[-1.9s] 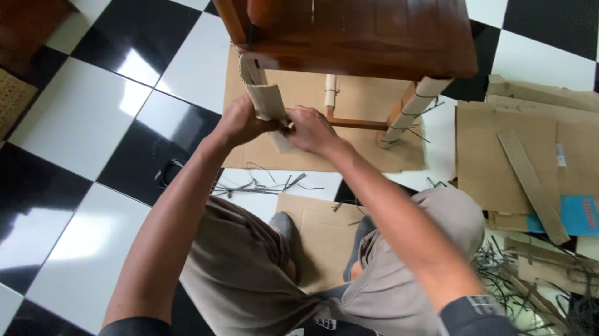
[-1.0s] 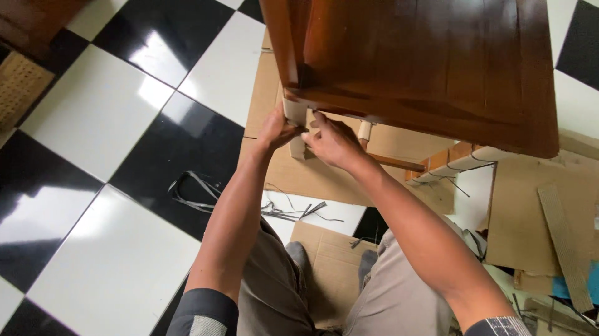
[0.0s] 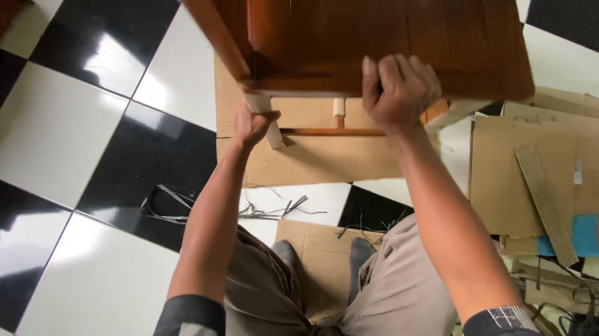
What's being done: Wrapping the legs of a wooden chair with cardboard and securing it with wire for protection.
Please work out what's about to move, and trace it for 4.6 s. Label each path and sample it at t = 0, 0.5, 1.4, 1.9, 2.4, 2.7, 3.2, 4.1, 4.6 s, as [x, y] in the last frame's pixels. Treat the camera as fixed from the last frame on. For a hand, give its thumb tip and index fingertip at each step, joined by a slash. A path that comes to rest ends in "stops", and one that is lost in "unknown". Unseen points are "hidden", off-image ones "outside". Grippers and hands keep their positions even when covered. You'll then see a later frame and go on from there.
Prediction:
wooden chair: [365, 51] [368, 67] [374, 106] stops
curled cardboard sleeve: [263, 110] [287, 124] [308, 128] [311, 127] [313, 124] [313, 129] stops
curved thin tie scrap: hidden hidden hidden hidden hidden hidden hidden [349, 244] [324, 257]
left hand: [276, 116]/[270, 109] [300, 129]/[283, 108] [327, 135]/[303, 109] [329, 131]/[307, 115] [334, 132]/[311, 115] [333, 137]/[310, 117] [326, 140]/[303, 118] [323, 138]/[306, 111] [322, 139]/[303, 110]
right hand: [372, 55]/[382, 79] [407, 51]/[406, 56] [398, 133]/[398, 130] [352, 221]/[347, 209] [348, 215]/[338, 205] [345, 216]/[345, 214] [349, 175]/[347, 174] [293, 260]/[292, 259] [367, 214]/[367, 203]

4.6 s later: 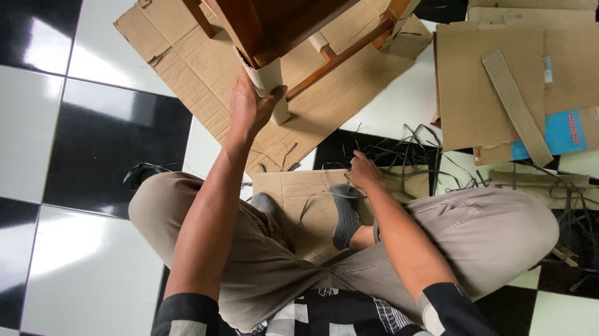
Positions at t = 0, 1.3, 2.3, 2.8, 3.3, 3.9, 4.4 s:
curled cardboard sleeve: [271, 84] [273, 98] [270, 108] [265, 112] [265, 112] [269, 113] [272, 111]
thin black tie strand: [357, 147] [340, 112] [282, 99] [255, 92] [252, 96] [270, 108] [279, 109]
left hand: [286, 91]/[260, 62] [298, 96]/[270, 65] [292, 120]/[261, 68] [256, 102]/[258, 69] [250, 103]/[249, 105] [267, 109]/[272, 110] [275, 114]/[275, 115]
right hand: [351, 168]/[349, 156] [326, 91]/[322, 84] [265, 120]/[275, 87] [268, 121]/[273, 90] [267, 117]/[274, 88] [272, 111]/[293, 85] [288, 111]/[298, 111]

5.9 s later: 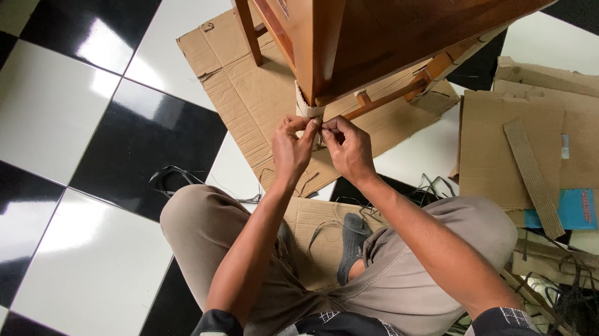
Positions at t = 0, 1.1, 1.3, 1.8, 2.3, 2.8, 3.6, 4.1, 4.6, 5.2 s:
left hand: [317, 123]/[318, 127] [327, 126]/[329, 124] [330, 128]/[331, 129] [321, 137]/[326, 132] [318, 129]/[317, 121] [313, 128]/[314, 124] [310, 128]/[309, 130] [290, 111]/[308, 118] [317, 120]/[318, 121] [318, 127]/[317, 118]
right hand: [325, 131]/[321, 131] [336, 130]/[335, 127] [329, 120]/[328, 119] [320, 118]/[323, 122] [323, 120]/[328, 125] [327, 124]/[331, 127] [325, 126]/[318, 121] stops

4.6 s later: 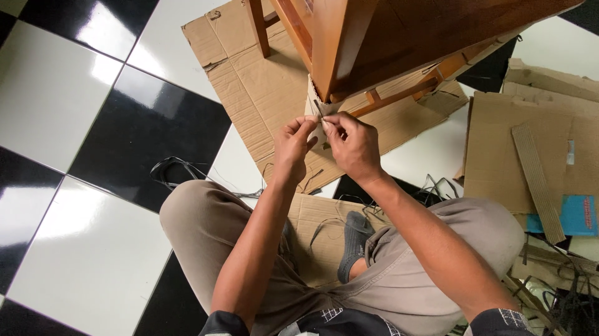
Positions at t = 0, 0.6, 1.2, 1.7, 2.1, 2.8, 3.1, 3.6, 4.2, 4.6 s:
thin black tie strand: [319, 113] [318, 116] [313, 125] [322, 118] [325, 117] [323, 117] [318, 117] [319, 123] stops
left hand: [318, 121]/[319, 121] [319, 128]/[318, 118] [311, 129]/[308, 127] [308, 124]/[307, 123] [314, 133]/[315, 134] [316, 131]/[322, 134] [312, 128]/[313, 127] [315, 127]/[313, 127] [314, 131]/[318, 125] [331, 135]/[329, 129]
right hand: [324, 123]/[325, 124] [325, 127]/[322, 124] [322, 133]/[320, 128] [346, 117]/[349, 121] [343, 120]/[349, 120] [342, 117]/[345, 117] [341, 125]/[342, 127] [329, 144]/[328, 145] [340, 129]/[338, 126] [326, 148]/[322, 146]

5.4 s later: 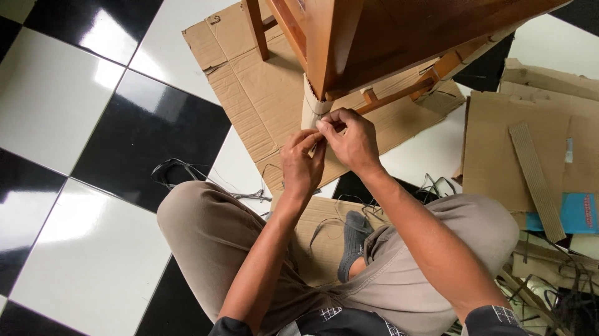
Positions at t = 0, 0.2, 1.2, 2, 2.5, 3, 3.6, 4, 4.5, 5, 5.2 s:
left hand: [324, 140]/[329, 137] [323, 143]/[327, 137] [311, 128]/[313, 123] [316, 122]/[315, 123] [315, 119]/[317, 122] [317, 119]/[318, 122] [320, 129]/[316, 120] [320, 126]/[319, 121] [309, 121]/[310, 120] [304, 119]/[307, 117] [306, 119]/[306, 116]
right hand: [320, 125]/[325, 124] [323, 126]/[326, 125] [321, 126]/[319, 124] [321, 125]/[320, 122] [325, 122]/[327, 121] [325, 124]/[321, 121] [327, 126]/[325, 123] [326, 126]/[324, 123] [327, 129]/[328, 123] [326, 136]/[327, 136] [325, 142]/[325, 142]

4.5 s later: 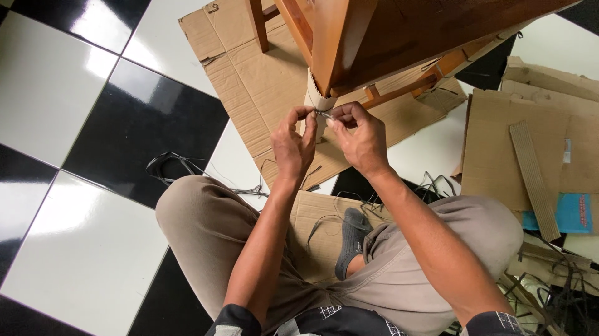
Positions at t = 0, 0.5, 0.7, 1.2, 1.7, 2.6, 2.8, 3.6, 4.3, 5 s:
thin black tie strand: [321, 113] [318, 118] [319, 118] [332, 119] [352, 113] stops
thin black tie strand: hidden hidden hidden hidden hidden [362, 193] [362, 194] [419, 142] [375, 159] [430, 158]
left hand: [313, 113]/[314, 112] [308, 111]/[311, 109] [309, 111]/[310, 108] [327, 119]/[324, 120] [335, 135]/[333, 137] [348, 190]/[347, 187] [348, 206]/[349, 200] [359, 184]/[356, 183] [369, 149]/[366, 152] [325, 132]/[327, 127]
right hand: [332, 122]/[332, 116] [330, 129]/[331, 128] [328, 135]/[329, 135] [335, 145]/[337, 145] [372, 146]/[374, 145] [382, 203]/[373, 203] [373, 211]/[369, 212] [430, 160]/[425, 154] [384, 163]/[385, 164] [415, 128]/[413, 129]

